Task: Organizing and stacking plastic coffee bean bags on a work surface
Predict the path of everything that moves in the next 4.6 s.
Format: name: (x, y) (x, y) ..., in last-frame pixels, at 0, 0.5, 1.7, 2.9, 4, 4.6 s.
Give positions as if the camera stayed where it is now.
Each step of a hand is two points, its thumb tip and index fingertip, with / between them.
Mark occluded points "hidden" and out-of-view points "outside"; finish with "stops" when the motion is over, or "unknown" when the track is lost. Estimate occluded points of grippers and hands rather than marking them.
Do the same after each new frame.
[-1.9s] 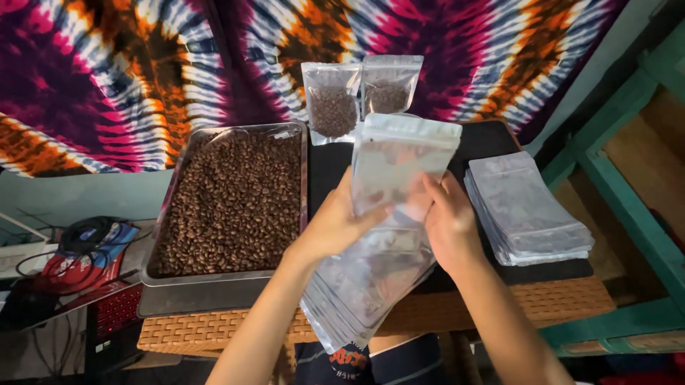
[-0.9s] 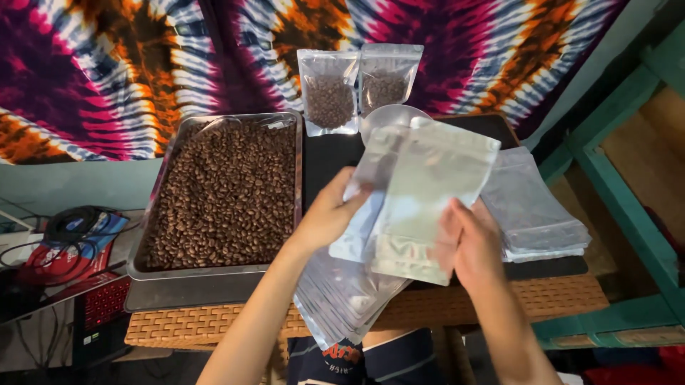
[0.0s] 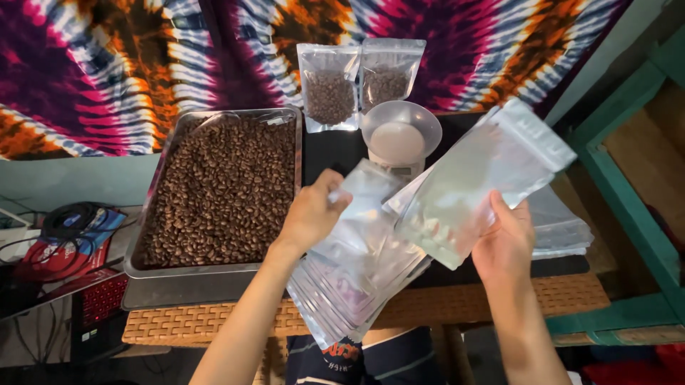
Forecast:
bunch of empty silver zip bags: (482, 184) (470, 192) (544, 159) (430, 183) (391, 234) (465, 191)
single empty silver zip bag: (353, 219) (345, 159) hidden hidden hidden hidden
left hand: (349, 202)/(342, 187) (322, 153)/(321, 144) (374, 245)/(363, 215) (391, 194)/(390, 170) (350, 235)/(343, 212) (428, 169)/(406, 164)
right hand: (495, 190)/(507, 174) (483, 199)/(488, 190) (553, 185)/(582, 153) (445, 184)/(454, 168) (418, 243)/(434, 224) (506, 203)/(517, 196)

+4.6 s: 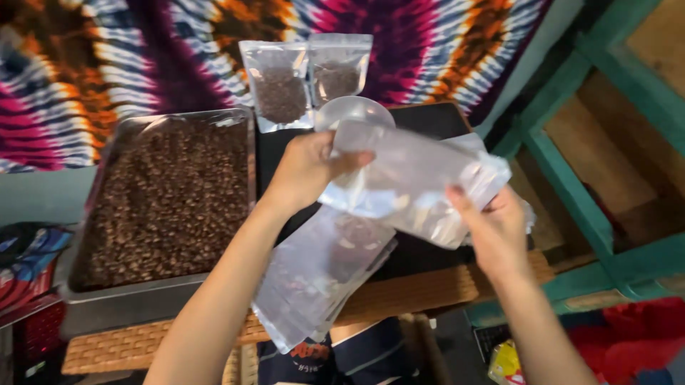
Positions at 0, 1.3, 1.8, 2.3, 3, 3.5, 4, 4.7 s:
bunch of empty silver zip bags: (412, 182) (471, 177) (467, 177) hidden hidden hidden hidden hidden
thick stack of empty zip bags: (476, 150) (476, 150) (483, 186) (496, 184) (477, 160) (448, 119) (446, 125) (445, 110)
left hand: (374, 162)/(354, 159) (448, 172)/(419, 157) (459, 202)/(431, 190) (473, 219)/(429, 217) (480, 197)/(443, 203) (456, 157)/(423, 155) (430, 141)/(418, 135) (428, 132)/(411, 130)
right hand: (450, 190)/(462, 183) (508, 186)/(518, 177) (493, 201)/(502, 185) (503, 254)/(542, 189) (484, 225)/(476, 198) (459, 180)/(453, 146) (461, 178)/(454, 146) (461, 141)/(466, 109)

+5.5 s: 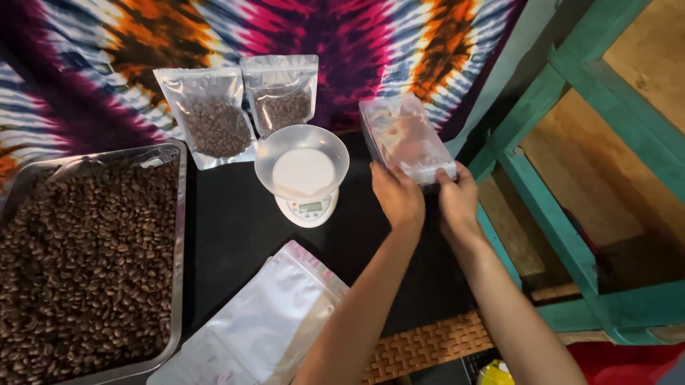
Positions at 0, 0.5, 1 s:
thick stack of empty zip bags: (407, 139) (410, 143) (393, 176)
left hand: (391, 162)/(376, 158) (400, 153)/(372, 154) (209, 365)/(199, 323)
right hand: (435, 167)/(446, 160) (444, 162)/(459, 159) (353, 304)/(348, 285)

